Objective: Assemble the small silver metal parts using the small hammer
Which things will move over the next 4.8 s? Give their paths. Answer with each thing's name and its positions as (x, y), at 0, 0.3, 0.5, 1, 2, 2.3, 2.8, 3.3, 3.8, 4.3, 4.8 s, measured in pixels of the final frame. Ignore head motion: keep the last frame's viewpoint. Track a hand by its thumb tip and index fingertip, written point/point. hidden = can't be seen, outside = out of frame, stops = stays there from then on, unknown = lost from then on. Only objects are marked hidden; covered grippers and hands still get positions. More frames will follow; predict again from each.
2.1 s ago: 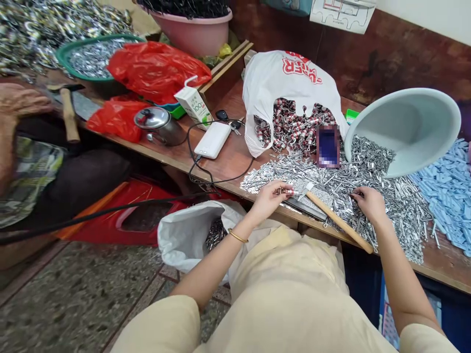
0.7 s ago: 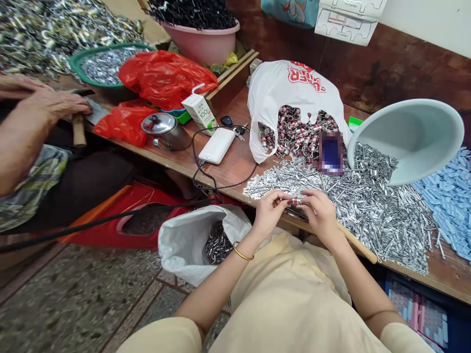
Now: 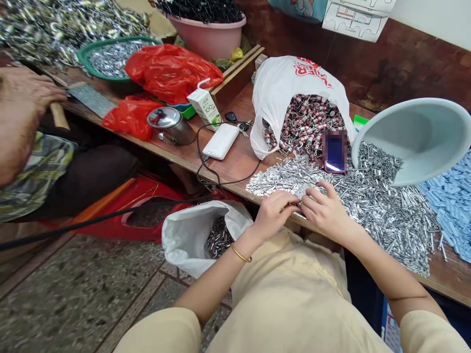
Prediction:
red and white striped metal clasp piece: (298, 204) (301, 208) (300, 208) (302, 209) (292, 218) (285, 210) (289, 203) (296, 214) (299, 215) (298, 221) (288, 216)
left hand: (298, 205)/(300, 205) (298, 206)/(301, 208) (298, 206)/(300, 209) (295, 211)/(298, 211) (292, 215)/(291, 216) (287, 207)/(282, 207) (290, 197)/(289, 201) (295, 210)/(298, 213) (293, 214)/(298, 217) (297, 217)/(298, 220) (287, 206)/(284, 210)
right hand: (301, 205)/(302, 211) (303, 209)/(301, 213) (307, 205)/(304, 204) (302, 212)/(299, 209) (355, 201)/(352, 202) (357, 199)/(357, 201) (341, 198)/(341, 193) (302, 219)/(299, 215) (307, 223)/(302, 215) (303, 221)/(301, 226) (364, 197)/(359, 200)

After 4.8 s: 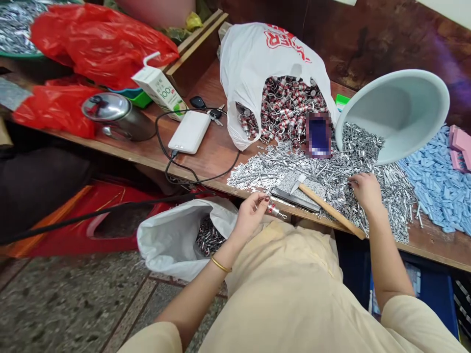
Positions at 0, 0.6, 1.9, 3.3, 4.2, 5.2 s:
small hammer with wooden handle: (327, 209) (327, 209) (327, 209) (337, 202) (323, 208) (329, 202)
red and white striped metal clasp piece: (274, 209) (270, 196) (273, 197) (274, 198) (274, 198) (271, 192)
left hand: (272, 199)/(269, 202) (268, 188)/(267, 190) (267, 189)/(270, 191) (269, 191)/(270, 193) (269, 192)/(270, 195) (268, 187)/(273, 182)
right hand: (348, 180)/(344, 184) (345, 181)/(348, 185) (275, 188)/(272, 187) (317, 195)/(318, 196) (304, 202)/(287, 190) (312, 196)/(297, 186)

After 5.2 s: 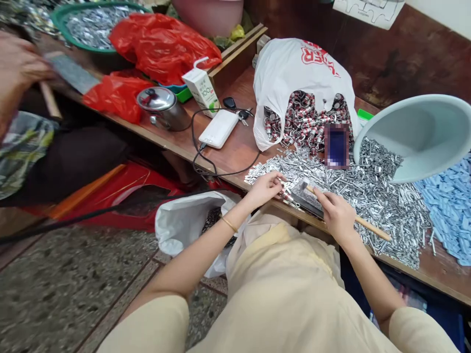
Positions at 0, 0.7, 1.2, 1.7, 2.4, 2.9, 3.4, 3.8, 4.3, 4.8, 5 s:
red and white striped metal clasp piece: (286, 192) (297, 191) (295, 192) (296, 198) (296, 197) (299, 197) (300, 205) (295, 206) (283, 193) stops
small silver metal pin: hidden hidden hidden hidden hidden hidden hidden hidden (359, 190) (321, 191) (315, 188)
left hand: (283, 186)/(289, 183) (292, 196)/(298, 189) (291, 194)/(295, 192) (292, 196)/(293, 195) (291, 195)/(295, 194) (296, 197)/(298, 197) (299, 204)/(301, 204) (295, 198)/(292, 200) (286, 187)/(280, 190) stops
right hand: (325, 202)/(311, 189) (362, 194)/(359, 194) (346, 182)/(345, 179) (313, 190)/(311, 190) (301, 193)/(295, 197) (304, 196)/(299, 195) (307, 208)/(301, 209) (337, 195)/(333, 197) (357, 189)/(356, 191) (321, 193)/(318, 191) (316, 189)/(312, 187)

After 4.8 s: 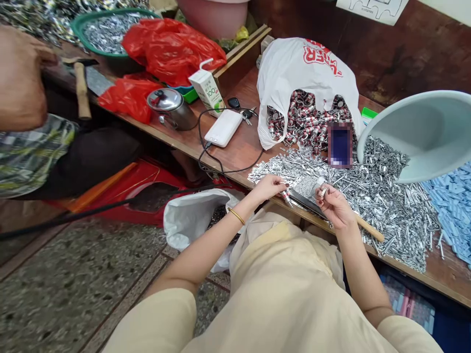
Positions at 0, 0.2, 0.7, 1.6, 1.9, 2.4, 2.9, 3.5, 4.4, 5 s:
small hammer with wooden handle: (353, 217) (353, 217) (353, 217) (353, 217) (346, 211) (336, 216) (334, 221) (341, 218) (346, 210) (346, 210)
red and white striped metal clasp piece: (286, 195) (286, 196) (286, 197) (287, 196) (287, 196) (287, 196) (286, 197) (291, 195) (299, 193) (296, 192)
small silver metal pin: (322, 190) (316, 188) (289, 188) hidden hidden hidden hidden hidden hidden hidden
right hand: (322, 192)/(319, 191) (317, 189)/(314, 187) (291, 189)/(290, 190) (290, 187)/(289, 190) (331, 199)/(334, 198) (320, 208)/(309, 193) (316, 210)/(301, 195) (320, 208)/(307, 192) (365, 195)/(361, 197) (301, 188)/(296, 193)

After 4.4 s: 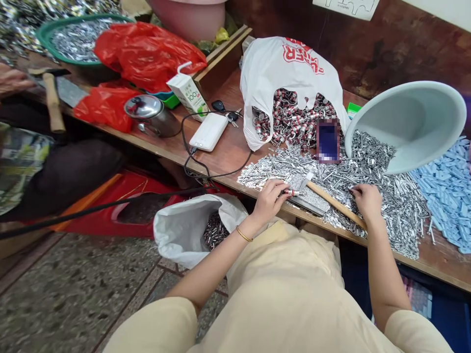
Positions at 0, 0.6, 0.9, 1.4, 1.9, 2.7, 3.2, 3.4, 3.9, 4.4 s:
red and white striped metal clasp piece: (290, 192) (287, 191) (287, 192) (292, 197) (297, 203) (279, 194) stops
small silver metal pin: hidden hidden hidden hidden hidden hidden (348, 192) (334, 194) (288, 181) (281, 186)
left hand: (288, 193)/(289, 187) (285, 192)/(286, 184) (285, 192)/(286, 189) (289, 195)/(292, 197) (295, 204)/(299, 205) (279, 187)/(275, 191) (279, 189)/(276, 190) stops
right hand: (356, 189)/(353, 191) (291, 188)/(287, 192) (293, 189)/(287, 194) (298, 193)/(294, 194) (303, 205)/(298, 202) (357, 192)/(356, 194) (347, 190)/(348, 191) (331, 193)/(335, 195) (287, 185)/(290, 181) (282, 187)/(280, 191)

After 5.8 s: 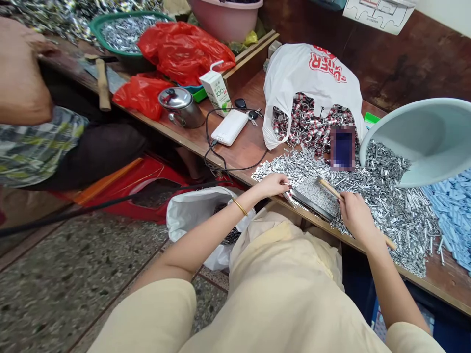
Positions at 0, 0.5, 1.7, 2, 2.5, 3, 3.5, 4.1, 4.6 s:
small hammer with wooden handle: (354, 210) (339, 216) (337, 216) (346, 215) stops
red and white striped metal clasp piece: (289, 195) (289, 195) (291, 195) (286, 192) (258, 213) hidden hidden hidden hidden
red and white striped metal clasp piece: hidden hidden hidden hidden hidden hidden hidden (282, 143) (282, 158)
left hand: (288, 188)/(287, 190) (287, 188)/(287, 190) (289, 188)/(289, 193) (285, 187)/(290, 190) (255, 206)/(260, 208) (294, 155)/(297, 156) (293, 159)/(291, 156) (283, 148)/(282, 146) (284, 157)/(283, 158)
right hand: (339, 201)/(336, 198) (324, 210)/(313, 196) (322, 208)/(312, 195) (337, 210)/(327, 197) (352, 213)/(346, 201) (367, 196)/(367, 200) (375, 202)/(377, 206) (387, 206)/(383, 206) (371, 200)/(368, 201)

